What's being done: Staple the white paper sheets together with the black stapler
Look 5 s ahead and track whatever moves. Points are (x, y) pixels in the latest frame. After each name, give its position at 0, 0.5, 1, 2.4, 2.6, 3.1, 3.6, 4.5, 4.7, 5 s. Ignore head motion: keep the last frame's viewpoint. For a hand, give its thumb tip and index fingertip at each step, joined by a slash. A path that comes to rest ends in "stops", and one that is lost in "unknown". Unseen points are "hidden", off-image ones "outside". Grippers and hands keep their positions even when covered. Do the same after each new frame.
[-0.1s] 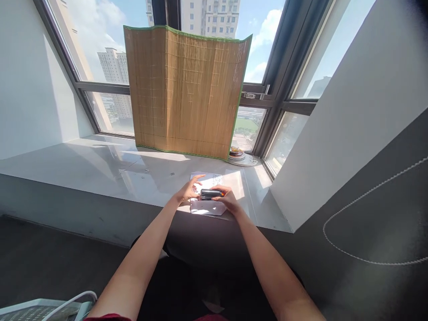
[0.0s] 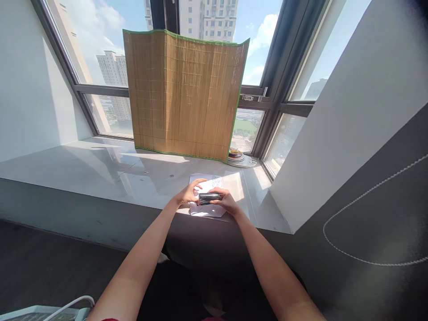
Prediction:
black stapler: (209, 198) (218, 186) (214, 188) (237, 200) (232, 200) (226, 201) (222, 200) (220, 202) (218, 202) (230, 201)
left hand: (201, 203)/(207, 181) (201, 188)/(202, 187) (190, 185)/(193, 183) (204, 194)/(208, 193) (218, 206)/(218, 198) (222, 208)/(216, 194) stops
right hand: (210, 201)/(208, 195) (219, 186)/(219, 182) (216, 189)/(216, 185) (238, 200)/(234, 192) (232, 202)/(227, 193) (228, 203)/(220, 193) (224, 203)/(217, 195) (223, 203)/(215, 198) (224, 204)/(215, 198) (234, 205)/(228, 193)

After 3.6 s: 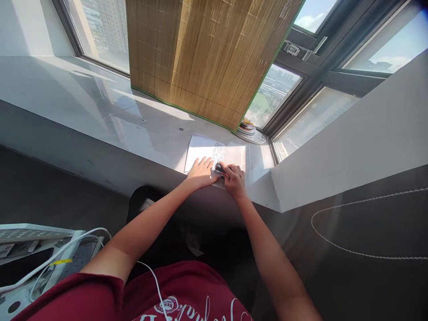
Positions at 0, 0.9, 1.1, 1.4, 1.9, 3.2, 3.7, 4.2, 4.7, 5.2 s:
black stapler: (221, 169) (218, 171) (217, 170) (231, 172) (222, 153) (212, 156) (203, 151) (205, 148) (213, 156) (217, 159)
left hand: (220, 177)/(216, 162) (219, 176)/(216, 163) (218, 176)/(216, 162) (219, 176)/(215, 162) (208, 164)/(210, 158) (192, 143)/(193, 139) (192, 139)/(194, 140) (190, 138)/(193, 139) (196, 138)/(196, 140) (194, 133)/(203, 138)
right hand: (224, 172)/(218, 163) (222, 172)/(215, 166) (222, 174)/(215, 165) (233, 177)/(230, 164) (220, 161)/(222, 154) (222, 161)/(219, 154) (210, 160)/(204, 155) (211, 157)/(206, 152) (213, 157)/(217, 152) (199, 146)/(195, 147)

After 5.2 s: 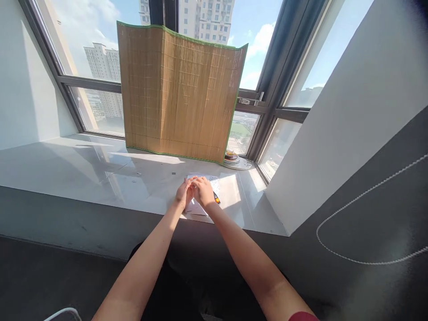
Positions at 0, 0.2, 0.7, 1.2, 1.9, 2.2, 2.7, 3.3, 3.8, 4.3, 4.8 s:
small strip of staples: hidden (213, 177) (223, 179) (231, 180) stops
left hand: (187, 176)/(196, 178) (182, 179)/(186, 182) (185, 181)/(182, 187) (187, 180)/(185, 185) (176, 186)/(182, 184) (177, 187)/(183, 185) (191, 188)/(196, 185) (194, 188)/(198, 188) (194, 189)/(198, 190) stops
right hand: (193, 186)/(191, 188) (211, 179)/(209, 179) (229, 179)/(229, 179) (234, 190)/(233, 192) (233, 191)/(232, 193) (220, 187)/(220, 191) (210, 202)/(207, 192) (211, 200)/(209, 195) stops

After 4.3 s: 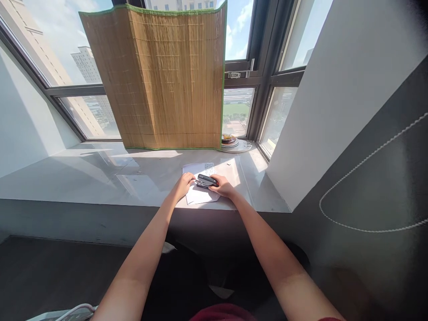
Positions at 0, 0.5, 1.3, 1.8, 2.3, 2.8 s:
left hand: (194, 180)/(196, 182) (193, 179)/(195, 181) (194, 181)/(196, 181) (195, 181)/(196, 182) (192, 180)/(193, 180) (198, 191)/(199, 183)

